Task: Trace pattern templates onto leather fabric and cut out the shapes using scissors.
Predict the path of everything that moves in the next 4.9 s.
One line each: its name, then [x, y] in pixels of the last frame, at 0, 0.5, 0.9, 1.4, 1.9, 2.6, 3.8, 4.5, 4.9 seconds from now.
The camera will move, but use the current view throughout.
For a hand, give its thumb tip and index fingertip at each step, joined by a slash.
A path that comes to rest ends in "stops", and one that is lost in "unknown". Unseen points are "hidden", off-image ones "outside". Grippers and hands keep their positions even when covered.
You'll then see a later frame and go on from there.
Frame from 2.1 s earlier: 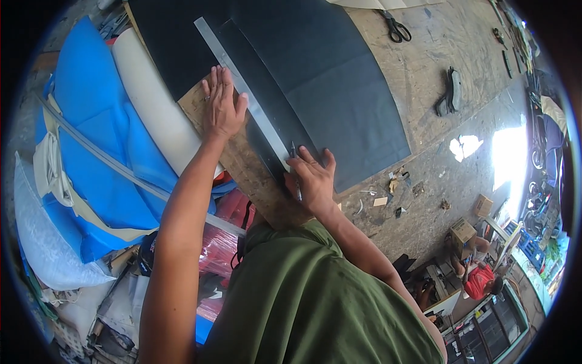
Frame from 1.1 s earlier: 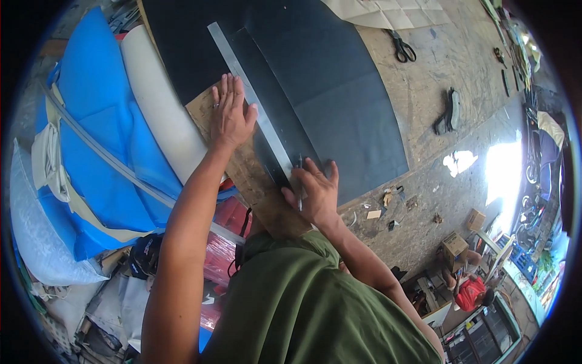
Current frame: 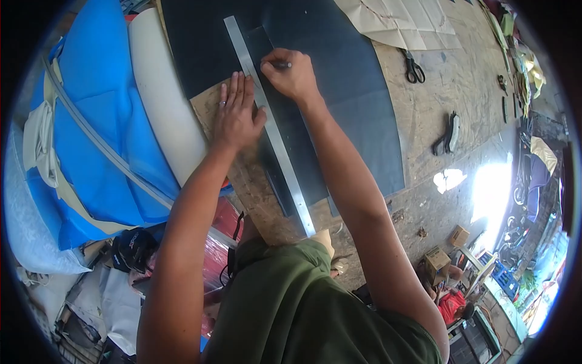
long metal ruler: [268, 121] [272, 126] [271, 128] [314, 89] [396, 74] [400, 99] stops
marking pen: [281, 65] [310, 141] [314, 160] [337, 179] [410, 104] [445, 89] stops
black scissors: [411, 66] [411, 66] [411, 66] [411, 66] [411, 66] [399, 56] [318, 243] [300, 235] [299, 236]
left hand: [262, 108]/[251, 77] [262, 106]/[251, 75] [261, 105]/[250, 75] [254, 100]/[242, 72] [244, 99]/[231, 75] [271, 203]/[263, 198] [280, 210]/[279, 209] [284, 210]/[283, 212] [284, 211]/[284, 213]
right hand: [269, 66]/[267, 62] [297, 141]/[294, 134] [301, 160]/[300, 151] [331, 169]/[335, 152] [406, 108]/[412, 91] [402, 68]/[401, 52] [334, 258]/[323, 238] [307, 255]/[302, 231] [304, 257]/[300, 232]

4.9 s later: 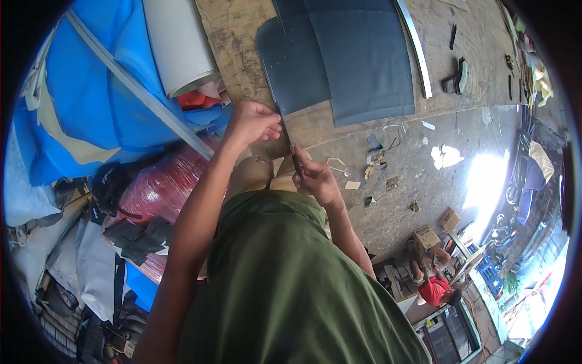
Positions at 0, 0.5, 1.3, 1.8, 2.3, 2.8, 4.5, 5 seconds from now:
black scissors: [293, 148] [290, 141] [283, 121] [279, 110] [268, 126] [240, 100] [234, 92] [240, 93]
thin black leather strip: hidden hidden [275, 129] [276, 126] [274, 111] [273, 92] stops
left hand: [277, 119]/[276, 123] [276, 122]/[277, 125] [274, 128]/[276, 128] [271, 131]/[273, 131] [243, 59]/[241, 65] [259, 57]/[252, 65] [260, 64]/[254, 68] [260, 64]/[254, 68]
right hand: [297, 181]/[294, 151] [294, 170]/[292, 141] [290, 149]/[286, 119] [288, 142]/[285, 114] [275, 166]/[271, 140] [209, 126]/[238, 108] [200, 113]/[229, 99] [208, 115]/[235, 100]

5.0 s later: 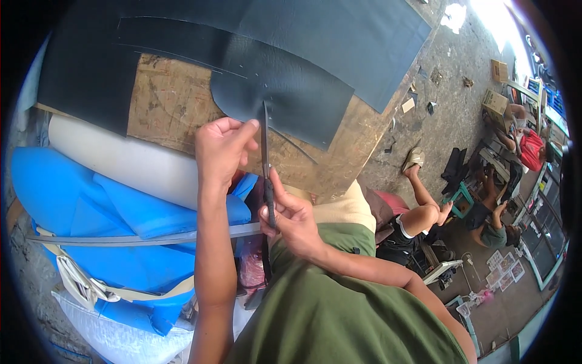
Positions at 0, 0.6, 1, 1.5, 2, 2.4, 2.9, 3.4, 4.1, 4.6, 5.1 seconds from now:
black scissors: [266, 166] [277, 159] [286, 150] [302, 151] [337, 136] [337, 128] [310, 147] [305, 146] [302, 133] [300, 115] [286, 99]
left hand: [253, 125]/[252, 131] [253, 126]/[252, 132] [254, 126]/[253, 133] [250, 130]/[244, 129] [304, 149]/[282, 124] [315, 142]/[290, 110] [311, 157]/[292, 115] [310, 161]/[293, 116] [313, 162]/[295, 118] stops
right hand: [262, 212]/[268, 170] [278, 205]/[280, 162] [297, 195]/[292, 153] [330, 187]/[309, 155] [380, 163]/[343, 139] [369, 163]/[343, 131] [340, 179]/[318, 149] [334, 178]/[313, 144] [329, 172]/[310, 135] [332, 149]/[311, 114] [323, 132]/[297, 98]

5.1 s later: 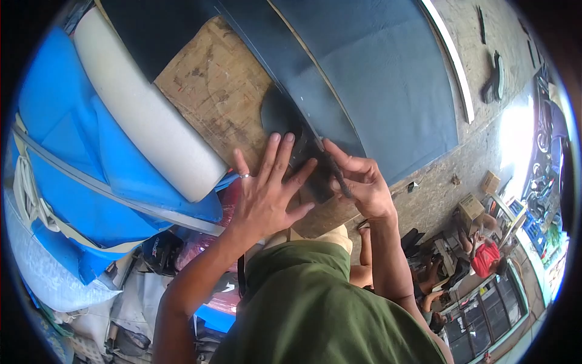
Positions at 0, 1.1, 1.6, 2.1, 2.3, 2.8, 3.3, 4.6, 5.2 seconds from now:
black scissors: [317, 141] [294, 101] [284, 86] [287, 77] [281, 71] [269, 63] [257, 50] [239, 25] [290, 21]
left hand: [310, 203]/[311, 160] [317, 205]/[313, 161] [318, 205]/[313, 161] [324, 136]/[301, 95] [326, 132]/[303, 89] [331, 146]/[306, 98] [339, 154]/[312, 111] [346, 150]/[314, 115] [331, 132]/[303, 83]
right hand: [333, 186]/[327, 145] [315, 150]/[307, 108] [306, 133]/[297, 94] [315, 118]/[301, 85] [307, 113]/[295, 79] [297, 116]/[284, 76] [285, 100]/[273, 60] [253, 54]/[246, 24] [328, 33]/[299, 22]

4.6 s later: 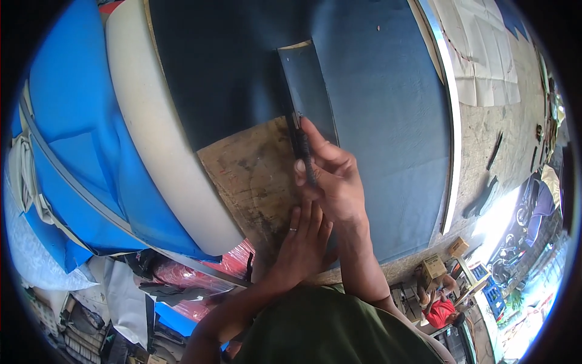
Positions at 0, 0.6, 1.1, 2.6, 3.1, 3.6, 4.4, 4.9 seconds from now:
marking pen: [495, 151] [495, 151] [495, 151] [495, 151] [495, 151] [488, 162] [499, 162] [520, 164]
black scissors: [299, 136] [346, 164] [401, 239] [509, 177] [515, 162] [529, 161] stops
long shaped black leather piece: [319, 120] [319, 120] [319, 120] [234, 203] [464, 46] outside [446, 24] [477, 125]
left hand: [341, 246]/[326, 212] [335, 233]/[329, 196] [273, 195]/[286, 179] [279, 310]/[257, 309] unknown
right hand: [301, 167]/[302, 124] [369, 175]/[348, 144] [420, 245]/[403, 224] [499, 191]/[501, 180] [503, 168]/[502, 163] [479, 156]/[478, 145] [489, 157]/[491, 150] [510, 161]/[514, 157]

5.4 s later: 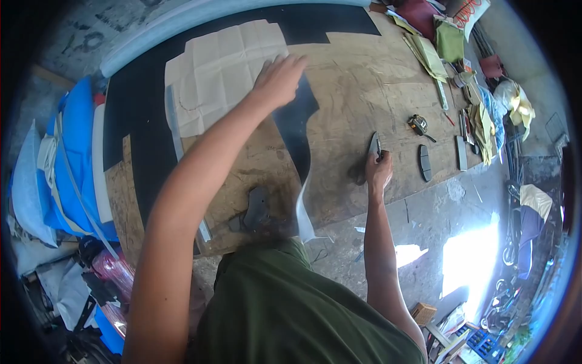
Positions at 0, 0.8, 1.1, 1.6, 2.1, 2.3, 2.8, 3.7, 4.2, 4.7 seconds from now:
long metal ruler: [177, 146] [177, 146] [177, 146] [177, 146] [177, 146] [177, 146] [177, 146] [186, 162] [203, 158] [196, 141]
marking pen: [378, 151] [332, 140] [322, 150] [327, 152] [332, 163] [332, 161] [326, 159] [342, 172] hidden hidden
long shaped black leather piece: [296, 141] [310, 171] [311, 173] [311, 174] [312, 175] [312, 174] [313, 169] [315, 159] stops
left hand: [297, 84]/[303, 74] [299, 162]/[295, 135] [300, 165]/[295, 133] unknown
right hand: [377, 156]/[381, 156] [315, 141]/[317, 139] [313, 148]/[313, 143] [317, 150]/[317, 146] [318, 162]/[318, 159] [317, 161]/[317, 158] [316, 159]/[316, 157] [340, 174]/[336, 158] [273, 222]/[269, 207] [278, 153]/[274, 137]

